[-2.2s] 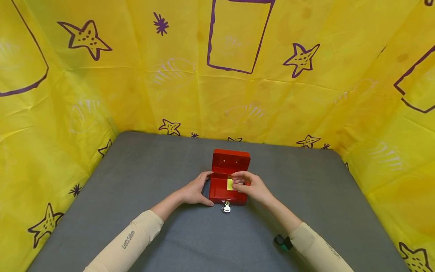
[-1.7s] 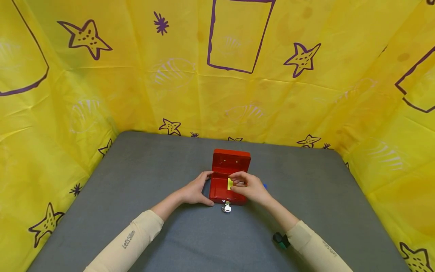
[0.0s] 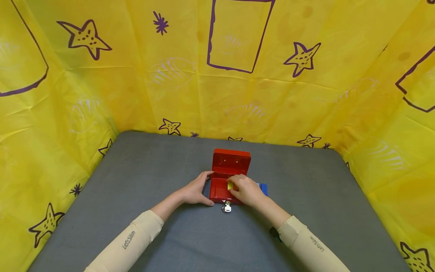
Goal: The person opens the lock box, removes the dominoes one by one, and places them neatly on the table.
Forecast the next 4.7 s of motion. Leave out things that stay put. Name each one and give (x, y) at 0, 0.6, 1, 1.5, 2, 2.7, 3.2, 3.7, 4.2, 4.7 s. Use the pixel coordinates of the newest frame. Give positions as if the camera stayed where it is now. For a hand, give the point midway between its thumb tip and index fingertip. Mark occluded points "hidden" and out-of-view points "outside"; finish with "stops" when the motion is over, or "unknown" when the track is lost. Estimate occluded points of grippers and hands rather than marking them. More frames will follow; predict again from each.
yellow domino: (230, 186) (229, 187) (228, 186) (228, 186) (229, 186) (228, 186) (231, 184) (234, 184) (239, 185) (245, 185)
right hand: (225, 188) (224, 189) (225, 188) (224, 189) (224, 189) (224, 188) (227, 186) (231, 186) (237, 186) (244, 186)

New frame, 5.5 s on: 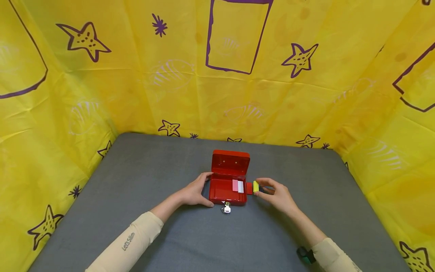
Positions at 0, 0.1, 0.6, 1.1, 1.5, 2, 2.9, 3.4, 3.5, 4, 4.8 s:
yellow domino: (256, 187) (257, 187) (264, 188) (270, 188) stops
right hand: (254, 188) (255, 189) (262, 189) (268, 190) (270, 190) (269, 192) (269, 189) (265, 185) (264, 184) (255, 180) (243, 178)

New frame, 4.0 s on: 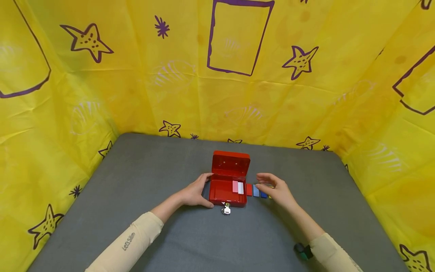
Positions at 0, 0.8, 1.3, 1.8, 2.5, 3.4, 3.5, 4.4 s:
right hand: (256, 182) (244, 179) (237, 181) (232, 185) (229, 191) (227, 191) stops

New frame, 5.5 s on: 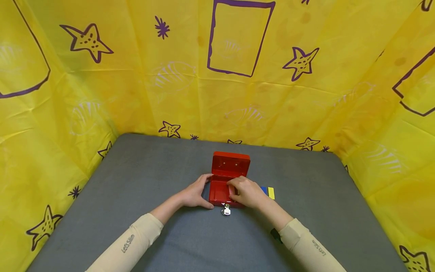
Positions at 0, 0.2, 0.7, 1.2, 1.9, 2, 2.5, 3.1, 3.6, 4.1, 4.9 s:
pink domino: (232, 190) (232, 190) (231, 188) (233, 185) (243, 182) (246, 183) (261, 183) (277, 188) (281, 191) stops
right hand: (226, 192) (225, 192) (226, 189) (229, 186) (242, 184) (245, 184) (259, 184) (275, 189) (279, 192) (276, 194) (275, 194)

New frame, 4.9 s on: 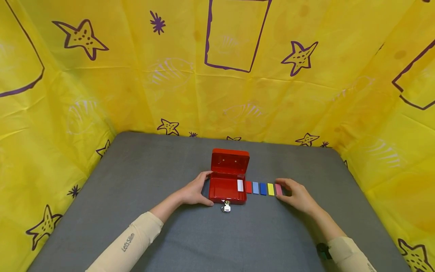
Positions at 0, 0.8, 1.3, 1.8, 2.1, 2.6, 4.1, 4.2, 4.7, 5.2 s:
right hand: (275, 189) (277, 183) (274, 180) (264, 180) (257, 181) (248, 180) (235, 188) stops

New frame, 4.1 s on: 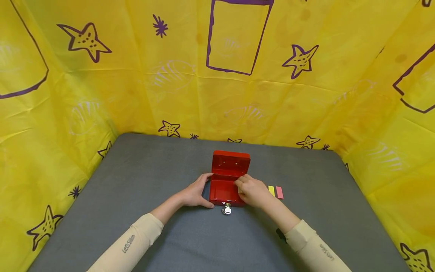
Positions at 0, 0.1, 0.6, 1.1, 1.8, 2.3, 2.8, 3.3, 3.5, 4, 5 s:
white domino: hidden hidden hidden hidden (234, 191) (233, 190) (233, 190) (233, 190) (232, 188) (235, 186) (247, 182)
right hand: (235, 190) (235, 190) (236, 191) (233, 193) (229, 194) (228, 193) (228, 194) (228, 193) (228, 191) (231, 188) (246, 184)

